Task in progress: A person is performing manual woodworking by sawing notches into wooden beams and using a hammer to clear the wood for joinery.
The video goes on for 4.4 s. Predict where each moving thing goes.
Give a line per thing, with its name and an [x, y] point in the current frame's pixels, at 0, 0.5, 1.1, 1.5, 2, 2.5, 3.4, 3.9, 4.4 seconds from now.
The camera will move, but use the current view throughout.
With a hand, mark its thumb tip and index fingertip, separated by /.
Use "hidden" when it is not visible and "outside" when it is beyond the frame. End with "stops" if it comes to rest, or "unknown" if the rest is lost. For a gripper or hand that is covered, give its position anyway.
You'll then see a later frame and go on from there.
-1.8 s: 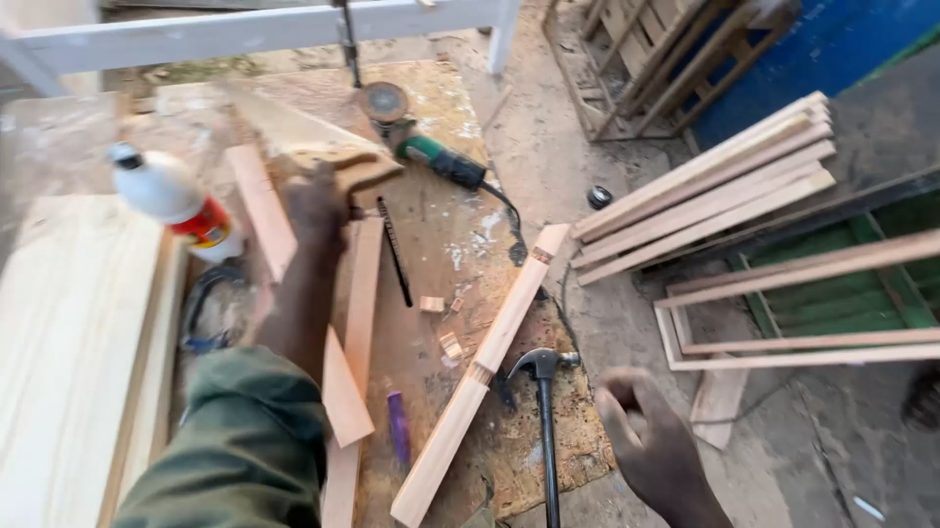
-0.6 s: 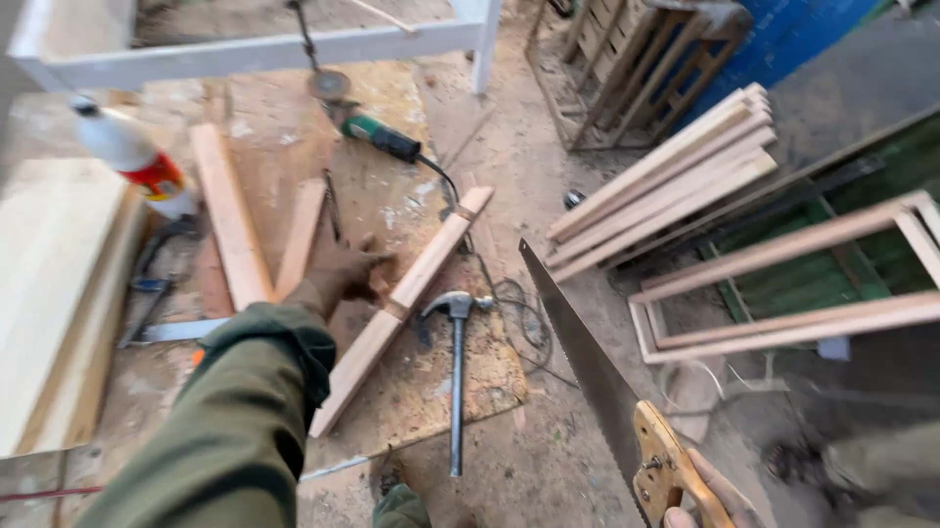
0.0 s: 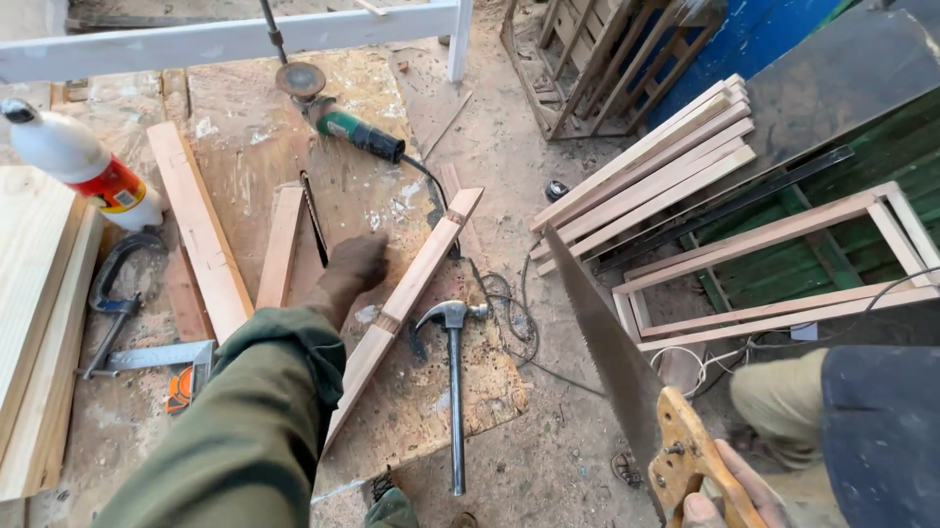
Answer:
hand saw with wooden handle: [634, 389] [579, 347] [503, 382] [493, 380] [498, 410] [516, 454] [467, 343] [473, 372] [459, 375]
notched wooden beam: [394, 315] [385, 319] [426, 300] [422, 304] [421, 300] [423, 302] [419, 302] [420, 301] [407, 296]
left hand: [377, 252]/[383, 252] [388, 342]/[363, 336] [404, 353]/[388, 327] [394, 347]/[386, 329] [393, 345]/[389, 313] [395, 346]/[389, 312] [394, 351]/[380, 331] [392, 341]/[378, 327] [387, 336]/[377, 322]
right hand: [693, 476]/[718, 439] [643, 443]/[657, 395] [563, 459]/[563, 415] [542, 450]/[539, 407] [550, 483]/[539, 447] [493, 445]/[486, 411] [525, 418]/[512, 380] [528, 445]/[521, 402] [513, 450]/[518, 409]

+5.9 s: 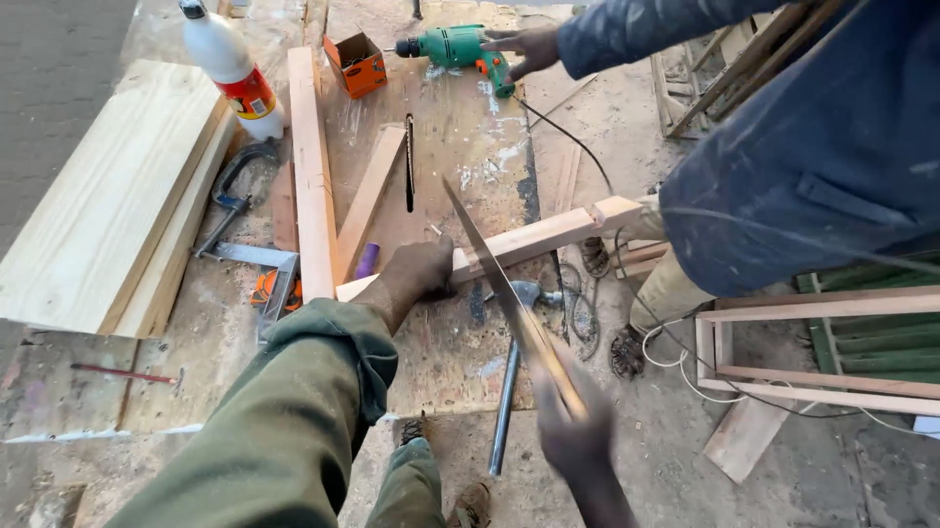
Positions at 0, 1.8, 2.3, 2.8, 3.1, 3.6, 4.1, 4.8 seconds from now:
hand saw with wooden handle: [508, 296] [543, 326] [539, 272] [534, 287] [620, 266] [556, 319] [546, 304] [543, 249]
notched wooden beam: [488, 255] [401, 269] [406, 274] [407, 277] [386, 298] [394, 312] stops
left hand: [445, 289]/[442, 259] [519, 305]/[501, 278] [529, 316]/[507, 282] [524, 321]/[507, 282] [517, 322]/[497, 293] [531, 319]/[505, 301] stops
right hand: [543, 389]/[547, 360] [628, 441]/[625, 402] [606, 356]/[607, 337] [586, 349]/[602, 328] [698, 352]/[705, 327] [607, 416]/[622, 376] [590, 403]/[607, 367] [592, 316]/[602, 290]

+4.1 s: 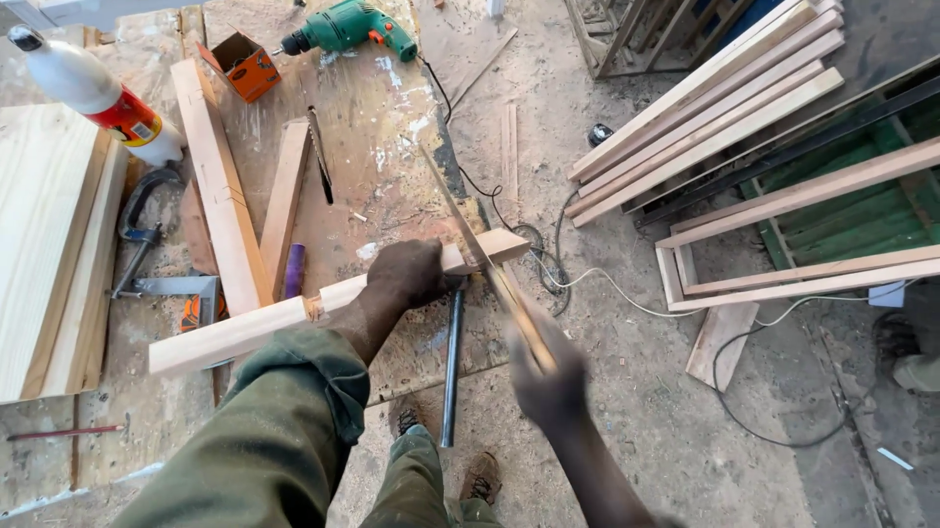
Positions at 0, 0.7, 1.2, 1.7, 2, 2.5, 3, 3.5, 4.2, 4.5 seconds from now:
hand saw with wooden handle: [485, 264] [469, 210] [593, 280] [600, 292] [552, 232] [338, 212] [132, 323] [175, 298] stops
notched wooden beam: [338, 301] [335, 304] [343, 319] [337, 313] [382, 254] [370, 236] stops
claw hammer: [452, 352] [452, 352] [452, 352] [452, 352] [452, 352] [452, 352] [446, 316] [426, 302] [452, 283] [452, 272]
purple-handled chisel: [294, 273] [294, 273] [294, 273] [294, 273] [294, 273] [294, 273] [294, 273] [294, 273] [271, 201] [280, 170]
left hand: [459, 284]/[434, 271] [460, 280]/[436, 269] [472, 269]/[471, 264] [383, 307]/[358, 294] [396, 204]/[365, 227] [237, 236]/[290, 238] [53, 355]/[69, 362] [118, 298]/[94, 280] [280, 185]/[277, 204] [278, 147]/[289, 157]
right hand: [513, 344]/[523, 307] [493, 259]/[502, 233] [636, 360]/[645, 322] [663, 373]/[659, 335] [595, 313]/[600, 286] [316, 286]/[324, 262] [413, 298]/[429, 299] [362, 260]/[379, 269] [391, 243]/[402, 254] [383, 229]/[392, 232]

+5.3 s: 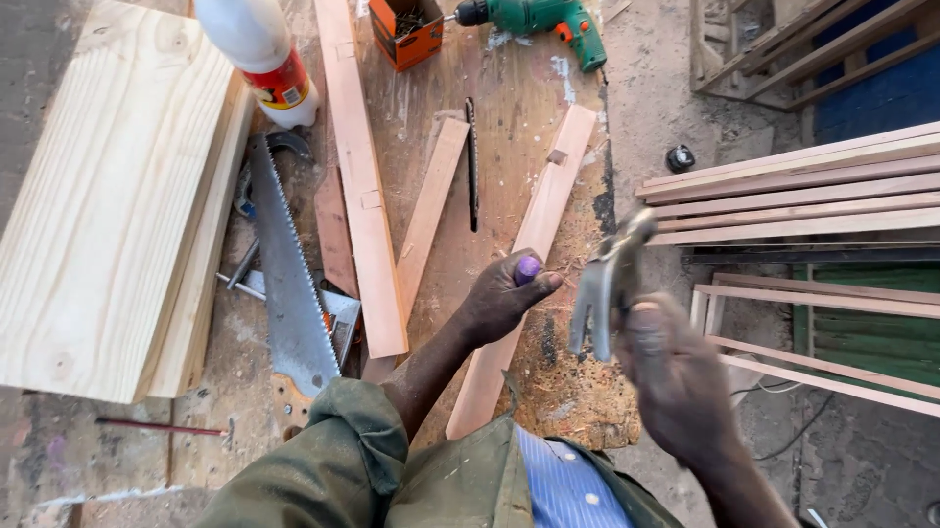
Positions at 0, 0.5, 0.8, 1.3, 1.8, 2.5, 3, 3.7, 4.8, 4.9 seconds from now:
notched wooden beam: [526, 264] [526, 264] [526, 264] [526, 264] [519, 302] [528, 305] [528, 305] [528, 305] [536, 298] [536, 295]
claw hammer: [629, 315] [633, 348] [623, 373] [653, 388] [629, 407] [654, 402] [652, 398] [651, 405] [614, 397] [621, 389]
purple-handled chisel: [526, 271] [540, 336] [556, 315] [479, 289] [503, 387] [535, 279] [533, 286] [523, 287] [539, 335] [541, 331]
left hand: [557, 277]/[524, 289] [550, 321]/[537, 323] [541, 320]/[543, 327] [508, 288]/[489, 296] [531, 397]/[485, 360] [564, 276]/[555, 286] [574, 297]/[545, 307] [564, 293]/[546, 303] [571, 332]/[530, 333] [573, 332]/[530, 332]
right hand: [635, 317]/[613, 342] [623, 310]/[617, 343] [626, 345]/[602, 377] [649, 356]/[633, 380] [629, 378]/[611, 406] [662, 369]/[638, 391] [666, 369]/[640, 393] [668, 375]/[636, 400] [628, 369]/[605, 395] [641, 358]/[613, 387]

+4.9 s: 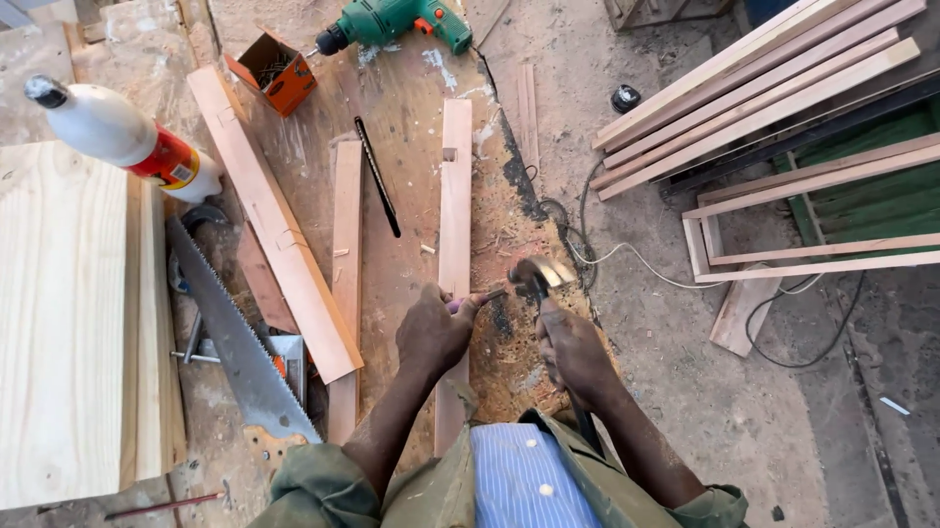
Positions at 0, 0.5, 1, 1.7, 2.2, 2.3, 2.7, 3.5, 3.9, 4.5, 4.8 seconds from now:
notched wooden beam: [455, 271] [455, 267] [441, 256] stops
claw hammer: [558, 334] [587, 309] [604, 308] [551, 313] [549, 312] [550, 315] [540, 303] [481, 281] [569, 241] [534, 306] [507, 319]
purple-handled chisel: [464, 304] [466, 307] [429, 283] [383, 274] [391, 272] [395, 274] [425, 277] [449, 283] [461, 286] [467, 256] [438, 293]
left hand: [484, 294]/[452, 308] [487, 295]/[452, 308] [439, 267]/[428, 269] [416, 262]/[409, 281] [432, 258]/[422, 280] [436, 260]/[425, 282] [462, 270]/[446, 290] [480, 292]/[472, 288] [487, 282]/[471, 290] [481, 256]/[474, 260] [455, 322]/[439, 297]
right hand: [557, 298]/[541, 334] [584, 275]/[566, 314] [603, 270]/[586, 308] [540, 288]/[530, 329] [536, 282]/[525, 324] [537, 282]/[527, 324] [528, 297]/[525, 319] [477, 300]/[491, 317] [558, 276]/[540, 302] [524, 292]/[520, 320] [507, 293]/[512, 292]

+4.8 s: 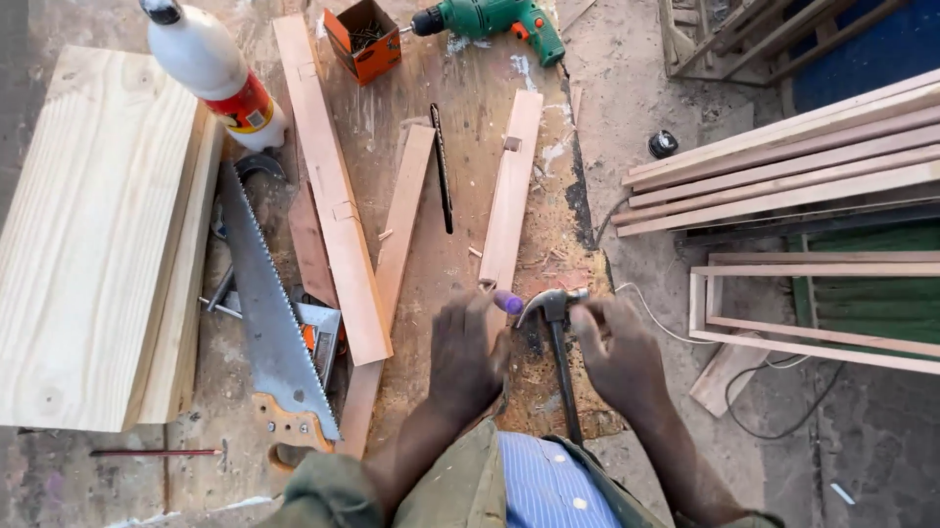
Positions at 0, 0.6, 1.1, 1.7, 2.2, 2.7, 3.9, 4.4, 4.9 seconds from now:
hand saw with wooden handle: [275, 323] [275, 323] [275, 323] [275, 323] [275, 323] [275, 323] [275, 323] [305, 351] [524, 305]
claw hammer: [560, 349] [560, 349] [560, 349] [560, 349] [560, 349] [584, 363] [425, 348] [372, 355] [372, 355]
purple-handled chisel: [505, 302] [453, 281] [488, 271] [500, 261] [471, 237] [493, 251] [212, 309] stops
left hand: [515, 334]/[506, 306] [514, 366]/[512, 366] [517, 360]/[504, 375] [489, 277]/[478, 271] [493, 235]/[500, 218] [526, 253]/[510, 269] [311, 377]/[261, 363] [277, 385]/[291, 403] [476, 371]/[486, 380]
right hand: [576, 318]/[576, 317] [384, 271]/[390, 274] [487, 256]/[489, 267] [494, 274]/[509, 267] [540, 330]/[559, 320] [567, 345]/[569, 359] [436, 345]/[441, 341] [323, 516]/[325, 443] [639, 426]/[630, 369]

